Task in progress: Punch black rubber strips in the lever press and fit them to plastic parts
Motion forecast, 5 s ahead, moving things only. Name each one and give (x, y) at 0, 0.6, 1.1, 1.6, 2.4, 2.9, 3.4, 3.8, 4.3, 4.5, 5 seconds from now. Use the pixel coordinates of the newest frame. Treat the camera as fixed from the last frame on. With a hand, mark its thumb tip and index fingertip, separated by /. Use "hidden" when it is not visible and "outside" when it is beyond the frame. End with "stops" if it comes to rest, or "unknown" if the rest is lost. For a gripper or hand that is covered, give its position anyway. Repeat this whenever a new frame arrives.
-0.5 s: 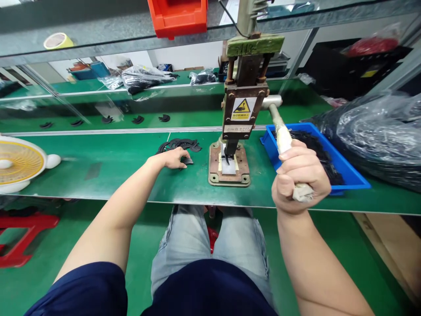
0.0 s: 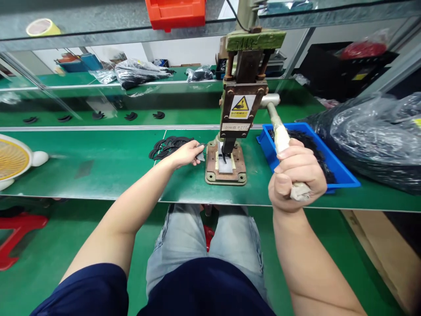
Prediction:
tape-wrapped press lever: (281, 136) (281, 136) (280, 136) (355, 70) (351, 59) stops
curved black rubber strip: (200, 155) (216, 153) (216, 154) (216, 158) (208, 180) (201, 181) (182, 117) (162, 118) stops
black plastic part with rubber strip: (224, 156) (224, 156) (224, 156) (224, 157) (218, 178) (218, 179) (182, 117) (162, 118) stops
slim black plastic part: hidden hidden hidden hidden hidden hidden hidden hidden (310, 155) (235, 188) (227, 205)
left hand: (205, 146)/(200, 151) (219, 152)/(214, 153) (222, 153)/(212, 155) (220, 151)/(212, 156) (216, 176)/(207, 177) (213, 170)/(203, 175) (188, 123)/(189, 129) (191, 164)/(189, 173) (191, 165)/(189, 175) (219, 186)/(218, 177) (223, 205)/(226, 200)
right hand: (278, 174)/(281, 180) (277, 174)/(281, 180) (279, 172)/(282, 180) (367, 95)/outside (220, 181)/(220, 182) (223, 183)/(221, 174) (293, 165)/(292, 158) (289, 170)/(289, 167) (305, 152)/(306, 150) (251, 186)/(248, 166) (232, 202)/(234, 180)

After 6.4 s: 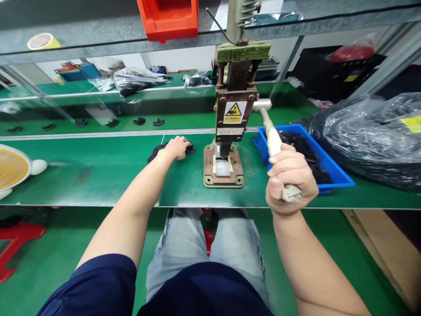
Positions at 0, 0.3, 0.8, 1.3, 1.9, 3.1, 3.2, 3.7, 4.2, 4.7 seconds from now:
curved black rubber strip: (190, 149) (191, 151) (192, 144) (215, 156) (217, 158) (221, 160) stops
curved black rubber strip: hidden hidden hidden hidden hidden (192, 142) (191, 139) (196, 156) (211, 158) (212, 158)
left hand: (183, 153)/(191, 145) (186, 156)/(189, 150) (197, 150)/(187, 151) (221, 156)/(211, 157) (223, 158)/(218, 158) (192, 145)/(194, 143) (194, 145)/(194, 143) (200, 155)/(192, 157) (216, 156)/(210, 156) (218, 157)/(208, 156)

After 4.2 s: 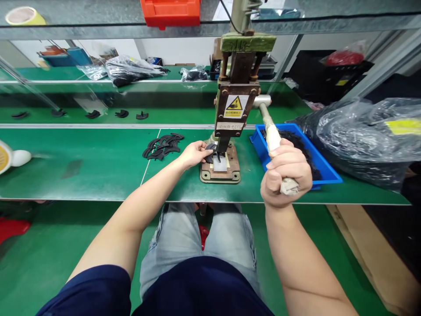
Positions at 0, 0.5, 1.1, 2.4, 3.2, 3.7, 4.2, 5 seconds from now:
tape-wrapped press lever: (272, 136) (273, 137) (332, 85) (336, 64) stops
slim black plastic part: (220, 154) (220, 154) (219, 155) (210, 185) (181, 123) (170, 114) stops
curved black rubber strip: (218, 156) (218, 156) (218, 156) (209, 179) (180, 122) (171, 115) stops
curved black rubber strip: (210, 153) (211, 153) (210, 156) (203, 184) (180, 122) (171, 115) stops
slim black plastic part: hidden hidden hidden hidden hidden hidden (287, 168) (278, 170)
left hand: (214, 152)/(208, 151) (216, 153)/(206, 152) (213, 152)/(206, 154) (211, 179)/(201, 177) (184, 125)/(183, 129) (166, 150)/(169, 161) (161, 156)/(164, 164) (181, 165)/(178, 160)
right hand: (268, 170)/(274, 175) (269, 172)/(273, 174) (341, 108)/(379, 52) (214, 187)/(212, 185) (267, 178)/(266, 169) unknown

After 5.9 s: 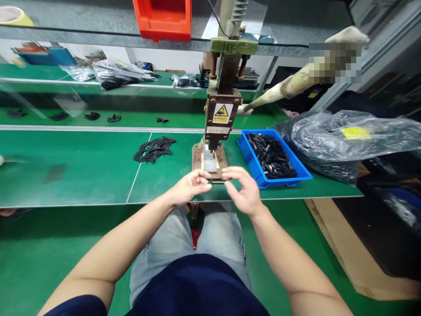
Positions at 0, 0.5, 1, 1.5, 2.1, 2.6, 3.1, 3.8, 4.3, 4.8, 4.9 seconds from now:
tape-wrapped press lever: (296, 83) (290, 86) (255, 137) stops
slim black plastic part: (218, 180) (209, 156) stops
curved black rubber strip: hidden hidden hidden hidden (179, 140) (193, 139) (209, 154) stops
curved black rubber strip: hidden hidden hidden hidden hidden hidden hidden hidden (166, 140) (178, 139) (186, 142)
left hand: (212, 185)/(208, 179) (206, 156)/(206, 157) (202, 155)/(205, 155) (175, 137)/(167, 133) (179, 146)/(179, 140) (193, 146)/(188, 144) (210, 151)/(202, 153) (209, 152)/(206, 155) (165, 146)/(166, 139) (177, 137)/(175, 144) (185, 140)/(184, 146)
right hand: (229, 181)/(226, 176) (344, 51)/(290, 59) (252, 165)/(256, 174) (253, 163)/(254, 171) (254, 165)/(255, 171) (253, 165)/(254, 171) (253, 167)/(254, 171) (251, 165)/(255, 171) stops

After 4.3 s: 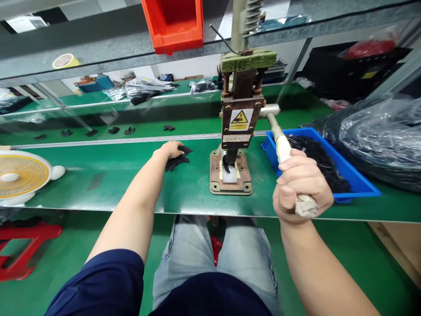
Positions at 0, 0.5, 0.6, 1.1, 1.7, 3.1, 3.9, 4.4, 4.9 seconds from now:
tape-wrapped press lever: (283, 147) (282, 147) (283, 147) (281, 146) (282, 147) (342, 72) stops
slim black plastic part: (228, 164) (228, 164) (228, 164) (228, 164) (228, 164) (231, 191) (224, 203) (220, 204) (189, 129)
curved black rubber strip: (226, 165) (226, 165) (226, 165) (226, 165) (226, 165) (227, 197) (216, 209) (209, 211) (189, 129)
curved black rubber strip: (184, 149) (193, 149) (201, 152) (210, 161) (217, 165) (192, 216) (200, 223) (196, 225) (188, 129)
left hand: (183, 155)/(184, 148) (193, 146)/(191, 153) (201, 150)/(199, 156) (218, 159)/(212, 160) (223, 162)/(215, 163) (223, 194)/(211, 192) (219, 191)/(208, 191) (216, 196)/(207, 197) (194, 131)/(193, 137)
right hand: (277, 186)/(284, 192) (276, 185)/(284, 191) (275, 185)/(283, 190) (276, 187)/(284, 191) (277, 186)/(285, 191) (222, 200)/(226, 189) (224, 204)/(221, 200) (226, 205)/(221, 196) (266, 199)/(263, 190)

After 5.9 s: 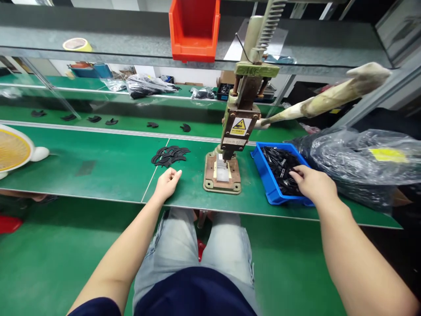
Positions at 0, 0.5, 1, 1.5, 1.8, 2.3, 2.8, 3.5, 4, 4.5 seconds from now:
tape-wrapped press lever: (316, 104) (316, 104) (316, 104) (312, 113) (272, 151) (271, 153) (271, 153) (272, 154) (274, 154) (270, 152)
slim black plastic part: hidden (223, 204) (222, 202) (221, 166) stops
curved black rubber strip: hidden hidden hidden hidden hidden (181, 156) (182, 158) (216, 163) (218, 165) (220, 164)
left hand: (182, 172)/(176, 178) (215, 206)/(216, 195) (216, 204)/(219, 201) (216, 166)/(219, 166) (218, 166)/(222, 167) (184, 150)/(183, 144) (180, 163)/(183, 157) (219, 161)/(212, 163) (223, 165)/(218, 163) (197, 162)/(196, 161)

